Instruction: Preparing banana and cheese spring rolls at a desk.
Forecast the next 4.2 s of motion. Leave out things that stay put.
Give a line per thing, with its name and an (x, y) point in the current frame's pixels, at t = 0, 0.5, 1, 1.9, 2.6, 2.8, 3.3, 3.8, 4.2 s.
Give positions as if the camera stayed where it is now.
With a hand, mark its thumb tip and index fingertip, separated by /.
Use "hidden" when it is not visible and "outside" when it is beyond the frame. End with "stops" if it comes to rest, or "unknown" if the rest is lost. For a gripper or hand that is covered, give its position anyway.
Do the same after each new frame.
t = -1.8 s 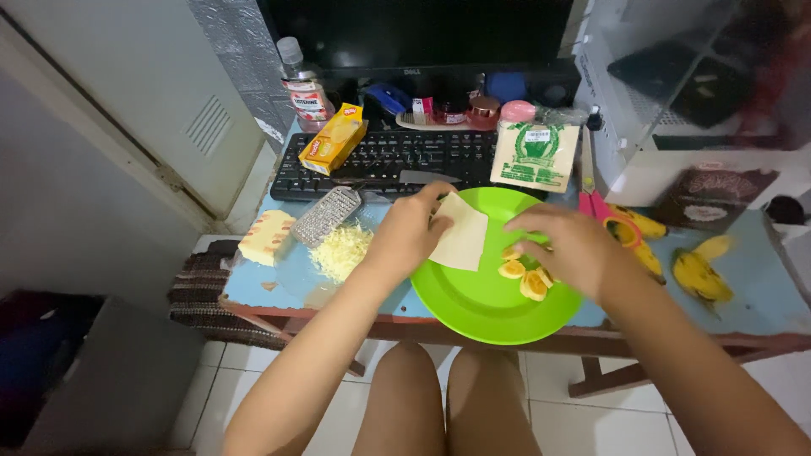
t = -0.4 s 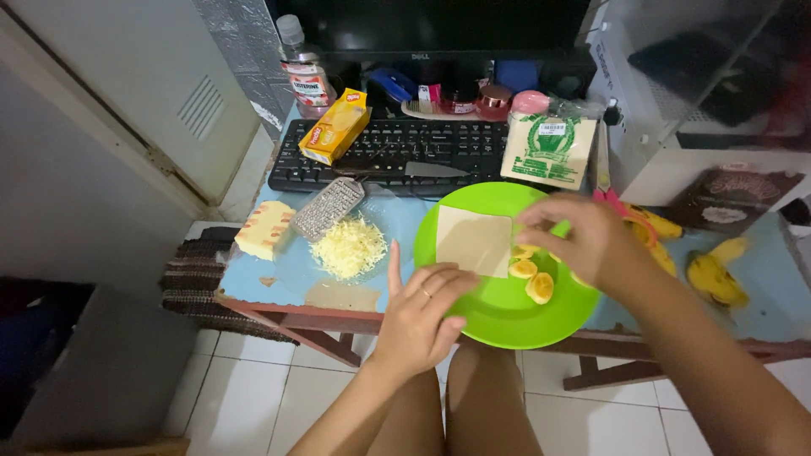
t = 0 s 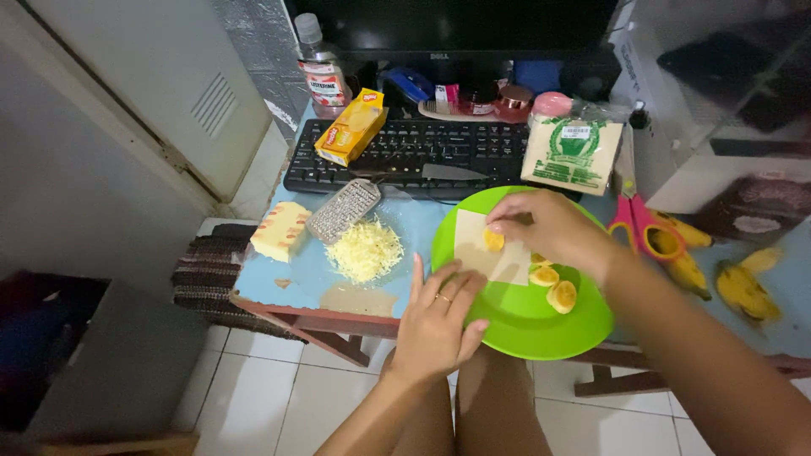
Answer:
square spring roll wrapper: (490, 250) (490, 250) (490, 250) (489, 241) (496, 253) (509, 265) (504, 270) stops
round banana slice: (494, 238) (489, 241) (515, 265) stops
small banana piece: hidden hidden hidden hidden hidden (570, 241) (562, 236) (554, 231) (549, 227)
left hand: (487, 319)/(480, 280) (493, 330)/(488, 290) (491, 326)/(487, 292) (466, 274)/(472, 270) (488, 291)/(490, 282) (495, 286)/(494, 280) (468, 261)/(469, 245) (466, 276)/(465, 271) (467, 278)/(465, 273)
right hand: (493, 233)/(490, 226) (497, 239)/(494, 228) (545, 226)/(533, 213) (567, 291)/(560, 255) (569, 254)/(570, 245) (560, 244)/(561, 235) (567, 247)/(537, 229) (546, 232)/(536, 223) (550, 229)/(544, 220)

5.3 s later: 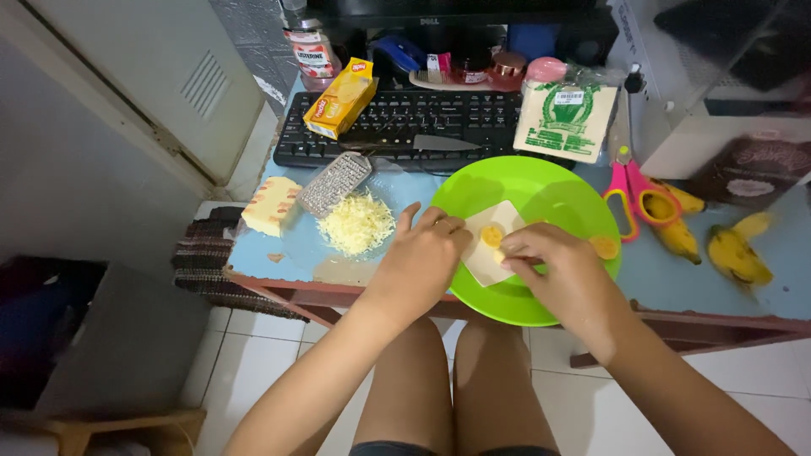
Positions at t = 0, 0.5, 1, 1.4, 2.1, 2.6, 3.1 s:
square spring roll wrapper: (492, 246) (492, 246) (492, 246) (502, 258) stops
round banana slice: (492, 234) (492, 234) (492, 234) (492, 234) (504, 247) (500, 248) (497, 246)
small banana piece: (499, 255) (508, 259) (508, 259) (508, 259) (509, 271) (501, 267) (500, 261)
left hand: (447, 254)/(460, 244) (471, 247)/(468, 219) (469, 258)/(451, 224) (472, 249)/(450, 241) (478, 250)/(483, 242) (479, 252)/(492, 239) (469, 253)/(488, 236)
right hand: (509, 266)/(507, 247) (548, 258)/(528, 225) (548, 237)/(539, 216) (535, 279)/(538, 255) (516, 287)/(519, 273) (509, 278)/(511, 264) (525, 274)/(536, 257)

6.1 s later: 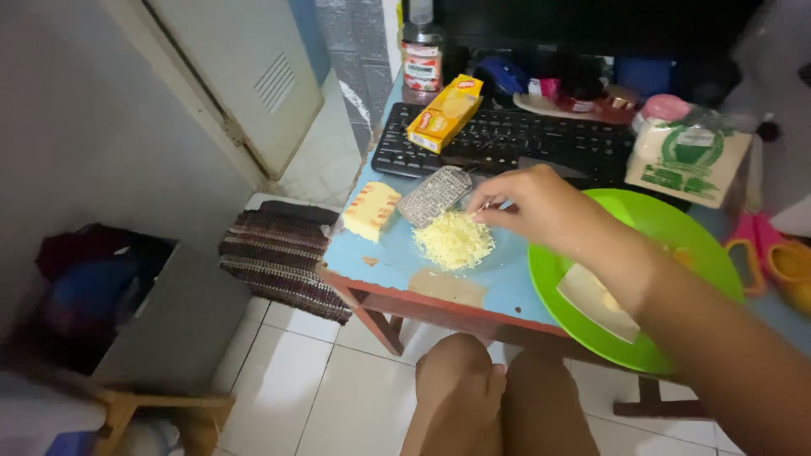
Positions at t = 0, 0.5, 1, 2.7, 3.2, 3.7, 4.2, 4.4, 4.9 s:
pinch of grated cheese: (475, 217) (588, 273) (595, 282) stops
pinch of grated cheese: hidden hidden hidden hidden hidden (463, 230) (576, 250) (579, 264) (577, 266)
right hand: (480, 219)/(473, 208) (588, 279)/(581, 266) (586, 288)/(581, 276) (590, 247)/(579, 239) (469, 253)/(460, 233) (469, 235)/(463, 227) (573, 252)/(568, 243) (598, 278)/(590, 267) (601, 273)/(584, 261)

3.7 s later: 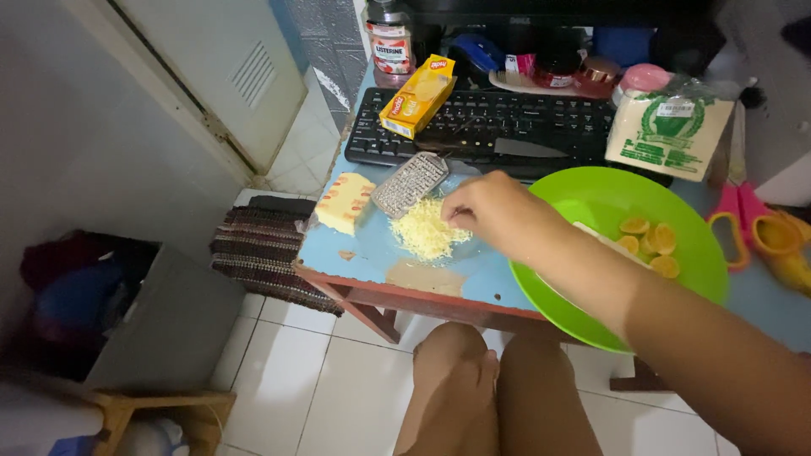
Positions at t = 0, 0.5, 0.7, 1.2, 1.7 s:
pinch of grated cheese: (449, 222) (565, 240) (569, 254) (567, 257) (567, 261)
left hand: (470, 445)/(468, 447) (474, 446)/(474, 453) (482, 388)/(483, 404) (484, 357)/(488, 377) (486, 360)/(489, 381)
right hand: (455, 226)/(449, 219) (561, 242)/(556, 233) (589, 269)/(580, 257) (592, 264)/(575, 252) (590, 274)/(578, 254)

